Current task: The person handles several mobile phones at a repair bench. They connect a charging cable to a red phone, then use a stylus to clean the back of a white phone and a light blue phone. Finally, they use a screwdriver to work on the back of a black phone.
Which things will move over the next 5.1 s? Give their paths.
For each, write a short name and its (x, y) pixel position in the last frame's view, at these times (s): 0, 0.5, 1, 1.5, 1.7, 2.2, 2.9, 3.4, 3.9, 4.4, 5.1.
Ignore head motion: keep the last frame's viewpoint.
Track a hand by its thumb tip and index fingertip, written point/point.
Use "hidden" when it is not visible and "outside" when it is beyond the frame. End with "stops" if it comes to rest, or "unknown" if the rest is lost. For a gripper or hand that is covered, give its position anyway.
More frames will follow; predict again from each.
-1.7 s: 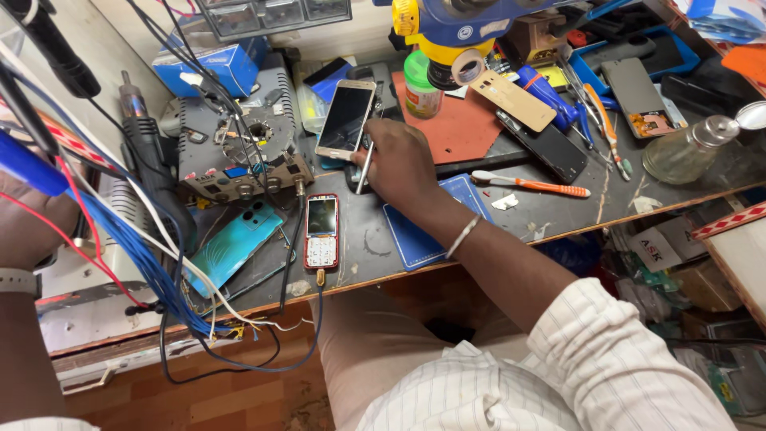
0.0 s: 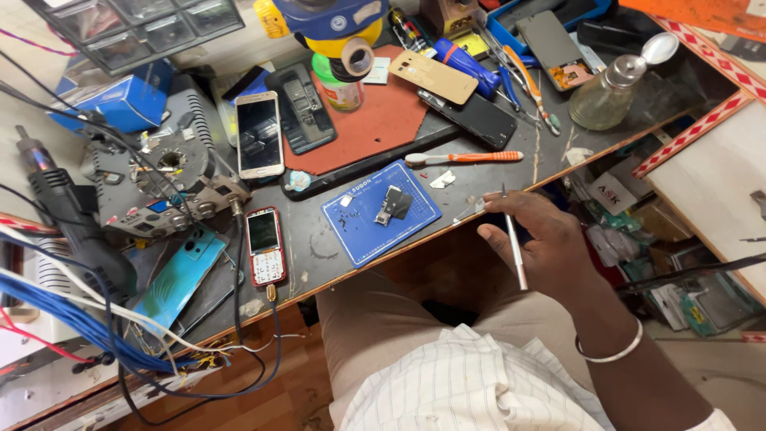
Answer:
silver craft knife: (513, 243) (474, 277) (500, 239) (464, 209) (455, 201) (449, 188) (439, 198) (430, 212) (444, 171) (438, 181) (419, 194)
light blue smartphone: hidden (304, 364) (384, 207) (351, 200) (352, 199) (350, 198) (345, 200) stops
light blue phone back cover: hidden (304, 364) (384, 207) (351, 200) (352, 199) (350, 198) (345, 200) stops
right hand: (483, 231)/(492, 207) (432, 286)/(419, 259) (454, 223)/(441, 213) (419, 212)/(418, 199) (403, 200)/(407, 190) (399, 189)/(400, 191) (389, 193)/(396, 193) (386, 198)/(394, 196) (398, 189)/(400, 199) (386, 186)/(386, 185) (373, 186)/(378, 185)

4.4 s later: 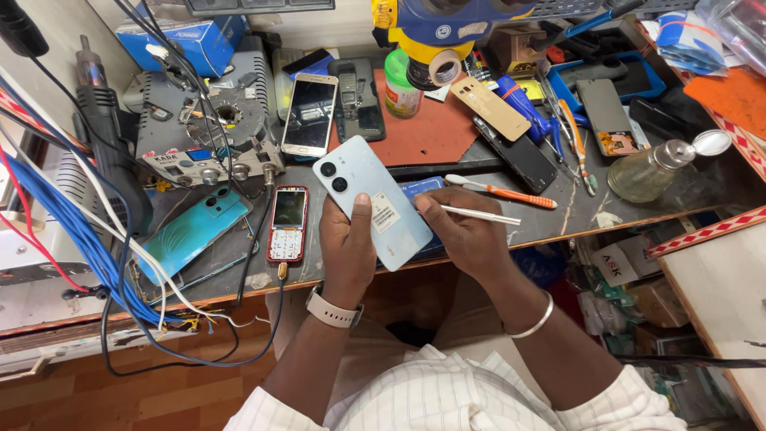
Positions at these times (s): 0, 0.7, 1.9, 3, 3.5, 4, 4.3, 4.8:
silver craft knife: (472, 213) (449, 219) (475, 203) (483, 227) (482, 233) (480, 240) (490, 254) (499, 261)
light blue smartphone: (372, 204) (371, 205) (378, 211) (378, 212) (380, 212) (379, 210) (376, 209) (383, 217)
light blue phone back cover: (372, 204) (371, 205) (378, 211) (378, 212) (380, 212) (379, 210) (376, 209) (383, 217)
left hand: (362, 197)/(368, 184) (369, 200)/(369, 195) (362, 202)/(375, 188) (362, 201)/(374, 186) (366, 202)/(376, 191) (364, 201)/(374, 188) (361, 201)/(369, 188) (376, 223)/(429, 218)
right hand: (421, 203)/(418, 202) (407, 199)/(411, 200) (432, 209)/(429, 222) (438, 243)/(441, 255) (442, 249)/(444, 260) (442, 247)/(443, 261) (447, 251)/(442, 264) (464, 251)/(454, 258)

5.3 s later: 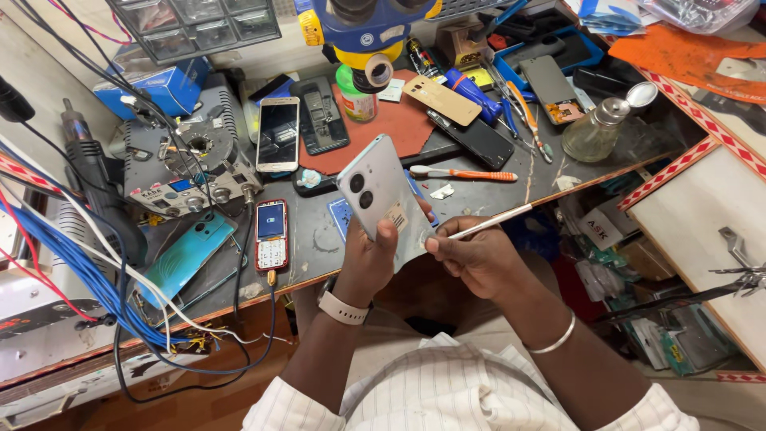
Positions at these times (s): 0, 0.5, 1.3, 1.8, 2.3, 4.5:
silver craft knife: (483, 225) (444, 137) (387, 112) stops
light blue smartphone: (385, 201) (326, 211) (353, 226) (363, 238) (374, 243) (343, 318)
light blue phone back cover: (385, 201) (322, 213) (357, 226) (377, 190) (389, 205) hidden
left hand: (383, 229)/(415, 202) (292, 216)/(352, 199) (310, 198)/(373, 189) (309, 204)/(384, 209) (330, 211)/(399, 228) (308, 240)/(370, 265)
right hand: (435, 243)/(442, 246) (420, 187)/(439, 188) (405, 265)/(384, 257) (415, 197)/(412, 198) (397, 222)/(380, 205) (334, 240)/(320, 230)

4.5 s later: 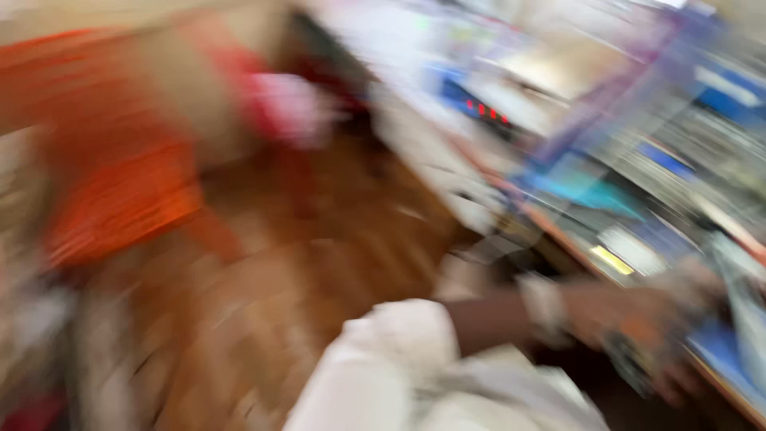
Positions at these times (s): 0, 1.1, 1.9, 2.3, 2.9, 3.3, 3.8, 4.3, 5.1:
light blue smartphone: (628, 347) (678, 345) (681, 280) (678, 267) (676, 274) (678, 273) (682, 274) (676, 276) (670, 270)
small black and silver phone part: (745, 375) (745, 375) (745, 375) (745, 375) (745, 375) (745, 375) (745, 375) (763, 356) hidden
left hand: (719, 291)/(704, 363) (694, 304)/(706, 377) (673, 239)/(706, 284) (667, 227)/(708, 267) (663, 231)/(709, 271) (664, 231)/(711, 271) (664, 227)/(718, 273) (662, 227)/(717, 279) (650, 222)/(709, 268)
right hand: (726, 316)/(736, 299) outside outside outside outside outside outside outside (756, 313)/(721, 311)

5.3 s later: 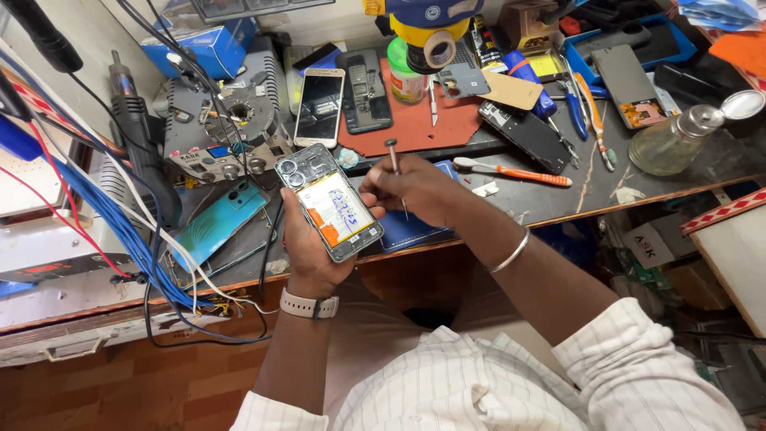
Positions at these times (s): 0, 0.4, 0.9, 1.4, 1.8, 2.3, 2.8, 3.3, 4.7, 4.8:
light blue smartphone: (329, 202) (338, 201) (348, 188) (345, 189) (354, 190) stops
small silver screwdriver: (397, 175) (437, 166) (455, 202) (432, 223) (433, 219) (430, 219) (456, 216) (443, 228) (433, 222) (433, 224)
left hand: (279, 192)/(340, 174) (289, 187)/(354, 178) (303, 187)/(375, 177) (303, 191)/(372, 177) (319, 196)/(386, 189) (321, 197)/(384, 190) (317, 197)/(382, 184) (312, 193)/(382, 184) (321, 201)/(384, 192) (322, 201)/(384, 192)
right hand: (374, 169)/(365, 185) (432, 139)/(414, 178) (463, 207)/(459, 196) (436, 230)/(441, 221) (428, 228)/(431, 210) (428, 222)/(424, 199) (448, 222)/(449, 209) (442, 228)/(450, 218) (431, 227)/(427, 201) (433, 226)/(430, 203)

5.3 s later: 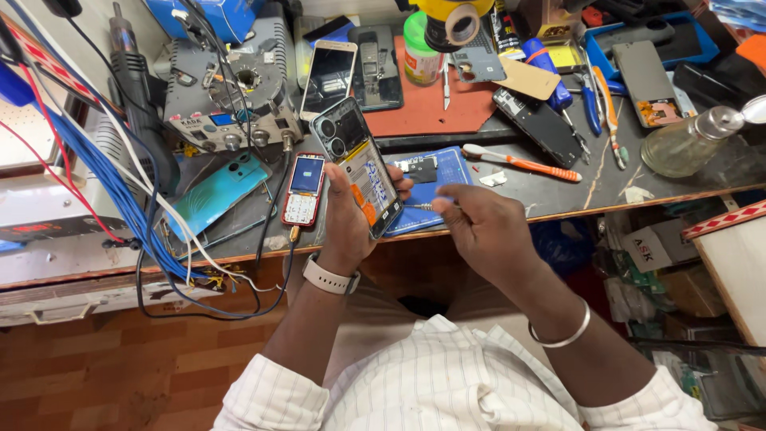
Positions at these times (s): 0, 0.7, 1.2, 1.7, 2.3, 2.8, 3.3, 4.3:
small silver screwdriver: (438, 207) (453, 206) (436, 217) (432, 217) (435, 215) (432, 222) stops
right hand: (440, 211)/(439, 188) (451, 210)/(456, 203) (436, 217)/(443, 211) (432, 215)/(428, 194) (434, 222)/(431, 200) (435, 224)/(440, 215) (435, 230)/(429, 224) (428, 228)/(427, 213)

